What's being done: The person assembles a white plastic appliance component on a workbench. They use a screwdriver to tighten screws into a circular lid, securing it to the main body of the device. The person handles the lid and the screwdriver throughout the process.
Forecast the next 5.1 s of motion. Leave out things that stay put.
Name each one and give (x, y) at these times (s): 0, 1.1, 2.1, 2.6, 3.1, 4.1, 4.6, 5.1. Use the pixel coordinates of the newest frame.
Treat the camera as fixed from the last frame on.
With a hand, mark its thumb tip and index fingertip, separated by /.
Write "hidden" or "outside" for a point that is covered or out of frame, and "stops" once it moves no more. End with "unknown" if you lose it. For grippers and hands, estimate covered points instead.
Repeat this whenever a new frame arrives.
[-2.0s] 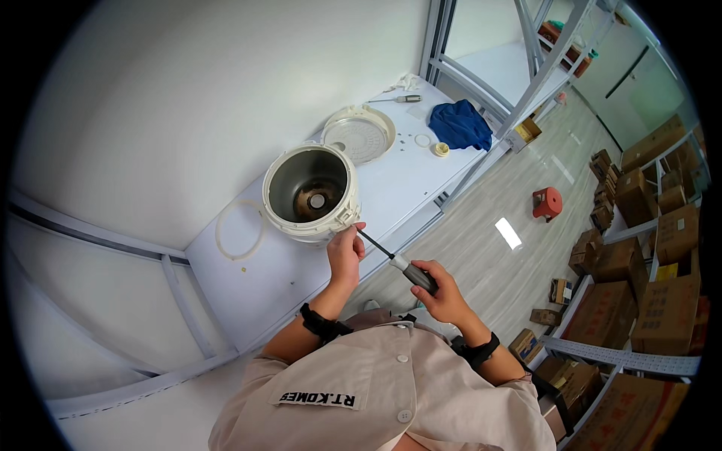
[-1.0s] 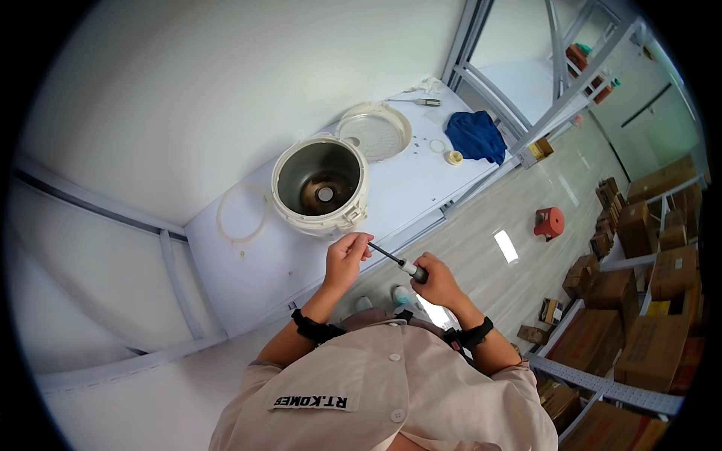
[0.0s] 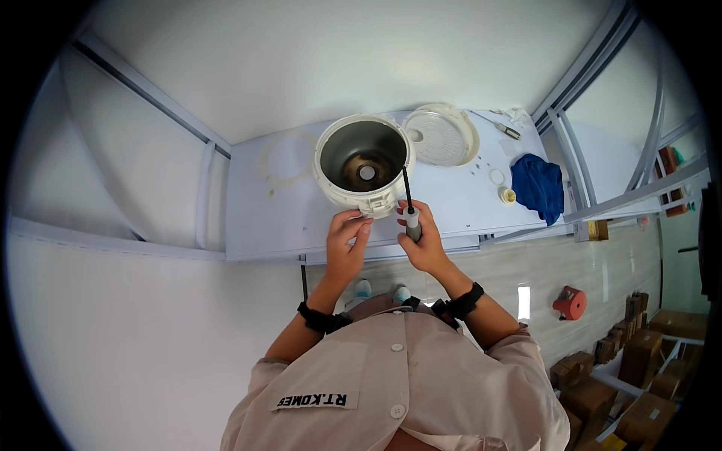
large screwdriver with gray and white handle: (411, 212) (409, 216) (407, 209) (414, 204) (382, 202) (382, 203) (400, 205) (427, 244)
left hand: (366, 227)/(370, 220) (365, 227)/(365, 222) (369, 214)/(362, 220) (372, 214)/(363, 220) (371, 212)/(367, 210) (372, 214)/(369, 210) (370, 213)/(368, 207) (372, 222)/(376, 217)
right hand: (402, 236)/(399, 206) (402, 242)/(395, 212) (401, 239)/(393, 204) (405, 224)/(404, 202) (384, 213)/(389, 200) (384, 215)/(388, 201) (393, 217)/(403, 203) (427, 258)/(436, 244)

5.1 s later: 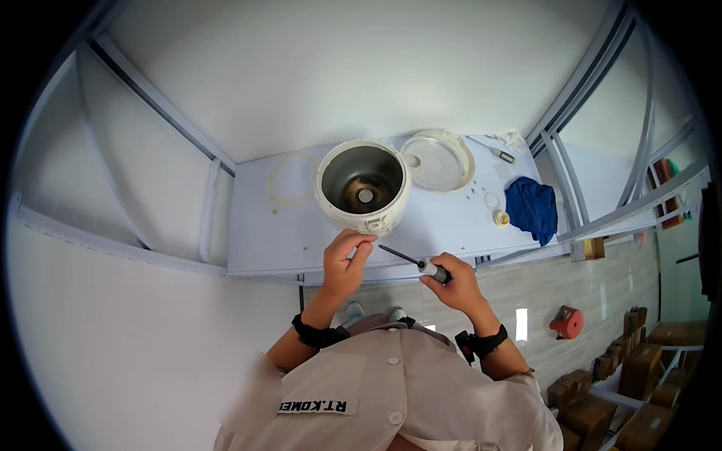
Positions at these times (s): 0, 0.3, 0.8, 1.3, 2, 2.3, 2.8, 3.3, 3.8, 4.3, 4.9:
large screwdriver with gray and white handle: (422, 265) (421, 270) (420, 274) (410, 283) (401, 285) (399, 285) (398, 283) (397, 281) (393, 280) (399, 276) (401, 278)
left hand: (370, 242)/(374, 238) (380, 252)/(382, 248) (379, 247)/(387, 247) (377, 244)/(384, 246) (382, 236)/(390, 242) (385, 235)/(392, 241) (372, 250)/(374, 236) (375, 232)/(386, 210) (375, 230)/(386, 207) unknown
right hand: (422, 278)/(431, 265) (422, 284)/(429, 267) (421, 291)/(425, 275) (417, 306)/(420, 289) (400, 306)/(407, 292) (396, 304)/(404, 292) (399, 298)/(403, 287) (407, 301)/(407, 291) (399, 301)/(407, 292) (405, 301)/(422, 292) (411, 309)/(426, 298)

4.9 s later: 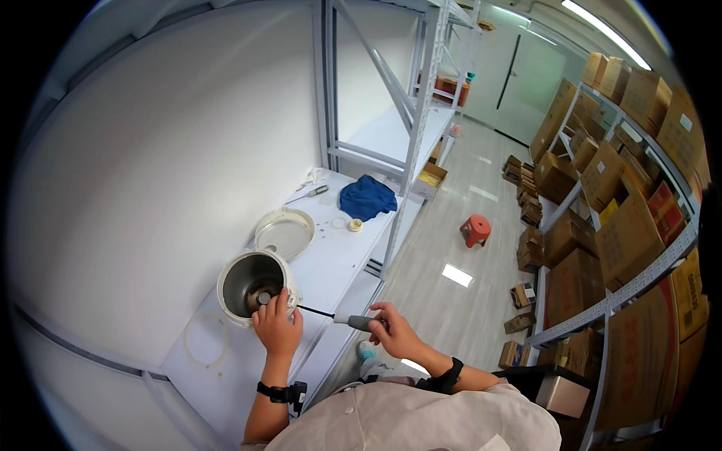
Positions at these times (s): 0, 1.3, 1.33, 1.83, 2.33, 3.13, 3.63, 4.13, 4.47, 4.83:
large screwdriver with gray and white handle: (341, 318) (354, 315) (352, 316) (350, 325) (359, 328) stops
left hand: (293, 310)/(285, 289) (300, 312)/(293, 290) (299, 313)/(293, 290) (305, 314)/(297, 291) (355, 333)/(357, 322) (353, 327)/(358, 319) (353, 330)/(357, 322) stops
right hand: (369, 324)/(368, 309) (381, 318)/(380, 307) (380, 320)/(378, 308) (371, 332)/(366, 321) (367, 338)/(363, 318) (369, 339)/(369, 322) stops

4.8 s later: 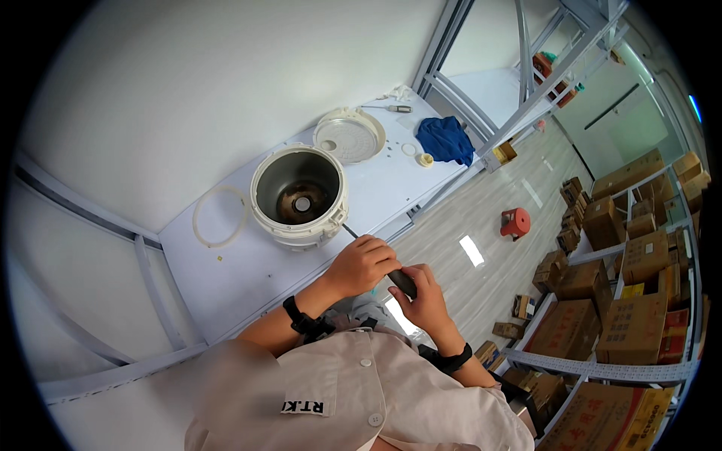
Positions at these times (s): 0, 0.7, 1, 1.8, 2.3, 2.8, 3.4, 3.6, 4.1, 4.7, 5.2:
large screwdriver with gray and white handle: (394, 273) (409, 282) (409, 273) (438, 189) (445, 171) (446, 162) (441, 146) (431, 147) (421, 127) (343, 162) (335, 156)
round metal inner lid with hole: (345, 139) (345, 139) (345, 139) (345, 139) (340, 144) (348, 141) (415, 165) (416, 175) (390, 161) (301, 195) (297, 195)
left hand: (386, 269)/(395, 266) (397, 276)/(406, 273) (401, 270)/(407, 267) (388, 169)/(381, 159) (355, 176)/(339, 169) (357, 164)/(349, 162) (379, 160)/(386, 151) (388, 161)/(389, 155) (375, 180)/(349, 159) (274, 220)/(248, 207) (273, 224)/(249, 214)
right hand: (391, 288)/(402, 268) (413, 295)/(412, 277) (403, 290)/(406, 270) (440, 203)/(441, 198) (443, 185)/(445, 182) (444, 176)/(448, 174) (439, 158)/(439, 151) (429, 160)/(428, 153) (412, 148)/(412, 142) (346, 187)/(340, 168) (338, 179)/(333, 162)

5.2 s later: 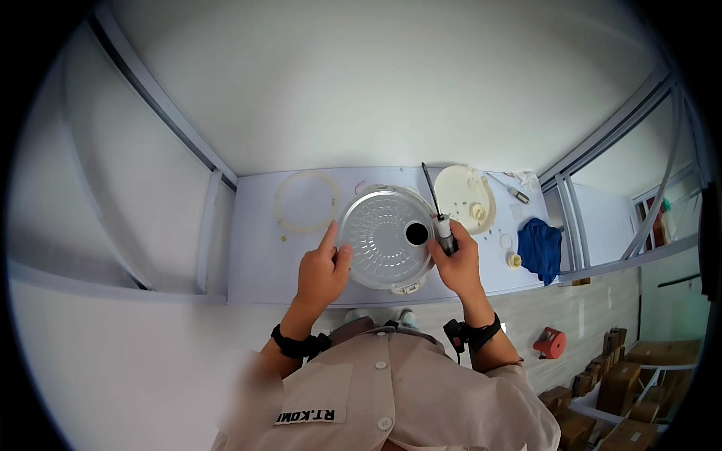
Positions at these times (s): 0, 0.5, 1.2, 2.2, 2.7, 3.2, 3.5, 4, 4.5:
large screwdriver with gray and white handle: (441, 221) (430, 210) (426, 209) (434, 232) (437, 241) (471, 252) (519, 248) (523, 258) (526, 255)
left hand: (348, 249)/(332, 223) (349, 245)/(336, 232) (346, 245)/(336, 225) (334, 225)/(331, 211) (337, 219)/(339, 210) (436, 243)/(438, 219) (485, 255)/(485, 242) (475, 247)/(471, 235) (473, 244)/(470, 244)
right hand: (431, 244)/(435, 225) (430, 231)/(429, 210) (430, 230)/(427, 205) (432, 251)/(434, 227) (431, 260)/(436, 235) (469, 267)/(473, 251) (514, 264)/(516, 250) (522, 271)/(521, 259) (524, 269)/(523, 258)

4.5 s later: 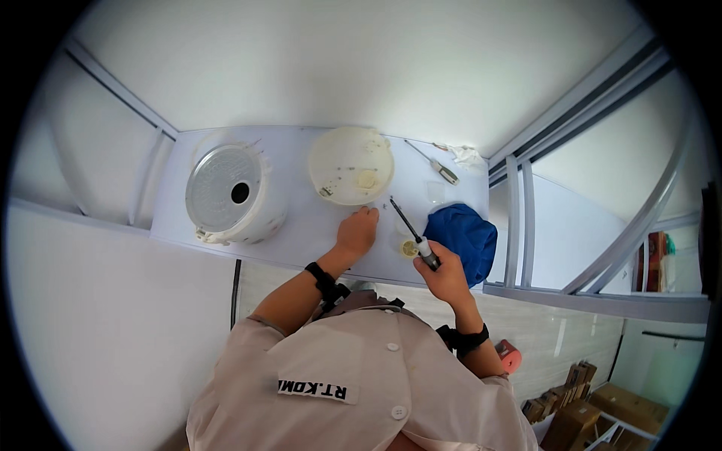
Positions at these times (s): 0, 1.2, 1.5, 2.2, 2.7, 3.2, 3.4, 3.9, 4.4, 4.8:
large screwdriver with gray and white handle: (422, 245) (408, 239) (405, 244) (408, 247) (389, 242) (345, 193) (318, 189) (293, 201) (288, 205) (289, 209)
white rice cooker body: (236, 193) (236, 193) (236, 193) (236, 193) (236, 193) (236, 193) (231, 190) (226, 191) stops
left hand: (375, 219)/(372, 219) (362, 219)/(365, 217) (356, 211)/(362, 210) (360, 215)/(364, 216) (348, 222)/(350, 209) (292, 223)/(283, 212) (270, 209)/(261, 193) (248, 228)/(249, 210) (253, 213)/(252, 208) (256, 215)/(254, 205)
right hand: (415, 261)/(418, 247) (405, 258)/(405, 238) (406, 261)/(403, 235) (413, 262)/(409, 237) (392, 259)/(390, 234) (353, 231)/(354, 195) (332, 221)/(338, 193) (304, 231)/(315, 217) (300, 235)/(317, 222) (302, 237)/(320, 224)

